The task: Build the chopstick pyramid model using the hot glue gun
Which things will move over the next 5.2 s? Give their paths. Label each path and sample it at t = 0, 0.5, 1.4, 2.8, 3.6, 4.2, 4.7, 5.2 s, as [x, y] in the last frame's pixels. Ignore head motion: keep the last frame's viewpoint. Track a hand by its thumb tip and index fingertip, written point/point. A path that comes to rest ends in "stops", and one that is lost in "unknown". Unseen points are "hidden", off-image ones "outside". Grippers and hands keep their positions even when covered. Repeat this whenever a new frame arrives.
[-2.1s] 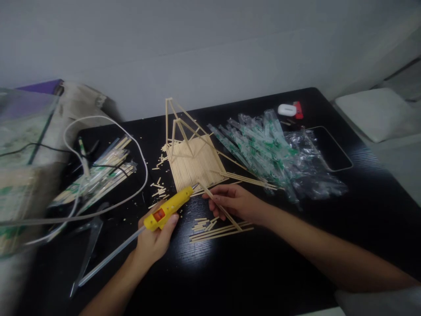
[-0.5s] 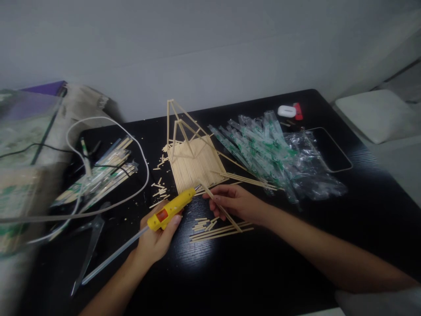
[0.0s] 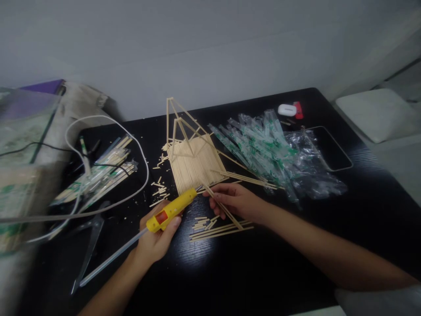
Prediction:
yellow hot glue gun: [170, 211] [174, 211] [167, 209] [170, 212] [174, 213] [170, 211] [178, 218] [173, 213]
left hand: [176, 216]/[181, 215] [177, 216]/[182, 215] [173, 214]/[177, 211] [176, 214]/[177, 220] [179, 216]/[179, 221] [176, 213]/[180, 214] [185, 219]/[189, 217] [180, 215]/[184, 214]

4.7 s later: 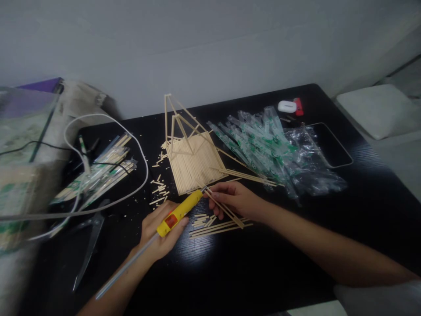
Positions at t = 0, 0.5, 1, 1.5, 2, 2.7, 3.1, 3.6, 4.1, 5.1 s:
yellow hot glue gun: [178, 215] [172, 211] [167, 210] [170, 213] [173, 214] [169, 213] [169, 213] [169, 214] [171, 213] [177, 216]
left hand: [184, 216]/[188, 214] [180, 212]/[184, 211] [177, 212]/[180, 210] [176, 211]/[181, 210] [179, 214]/[183, 215] [175, 212]/[180, 211] [175, 213]/[178, 214] [176, 215]/[180, 214] [176, 212]/[181, 211] [182, 216]/[185, 215]

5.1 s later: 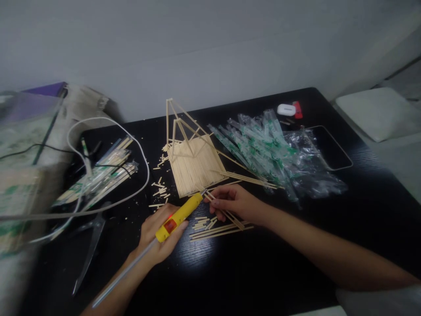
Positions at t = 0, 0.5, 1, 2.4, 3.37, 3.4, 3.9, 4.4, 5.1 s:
yellow hot glue gun: [178, 219] [169, 213] [169, 213] [177, 216] [181, 220] [180, 220] [178, 220] [156, 212] [153, 210]
glued chopstick pair strut: [224, 210] [223, 209] [223, 209] [224, 210] [223, 210] [222, 210] [223, 210] [212, 214] [203, 200]
left hand: [183, 219]/[186, 218] [177, 215]/[181, 215] [176, 214]/[180, 215] [182, 217]/[185, 218] [184, 219]/[186, 220] [183, 219]/[186, 220] [182, 220]/[186, 221] [165, 213]/[169, 208] [168, 211]/[167, 208]
right hand: [210, 203]/[205, 203] [209, 203]/[205, 202] [209, 203]/[205, 203] [209, 203]/[205, 204] [208, 204]/[207, 204] [208, 204]/[207, 204] [208, 203]/[207, 204] [215, 195]/[214, 196] [214, 195]/[214, 195]

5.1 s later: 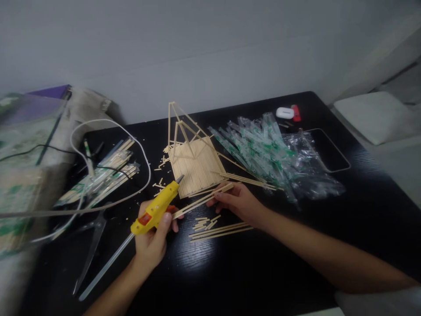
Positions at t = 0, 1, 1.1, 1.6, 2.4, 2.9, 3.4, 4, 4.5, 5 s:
yellow hot glue gun: [155, 210] [169, 213] [165, 212] [170, 215] [172, 216] [172, 215] [169, 214] [166, 212] [166, 212] [172, 215]
glued chopstick pair strut: [203, 200] [219, 237] [217, 232] [220, 207] stops
left hand: [169, 212]/[168, 208] [190, 220]/[179, 208] [185, 217]/[178, 207] [178, 218]/[182, 215] [180, 217]/[183, 218] [179, 215]/[181, 218] [177, 214]/[179, 217] [174, 212]/[176, 216] [175, 212]/[176, 216] [178, 215]/[182, 215]
right hand: [214, 195]/[214, 196] [209, 234]/[209, 241] [208, 229]/[209, 236] [209, 199]/[213, 205] stops

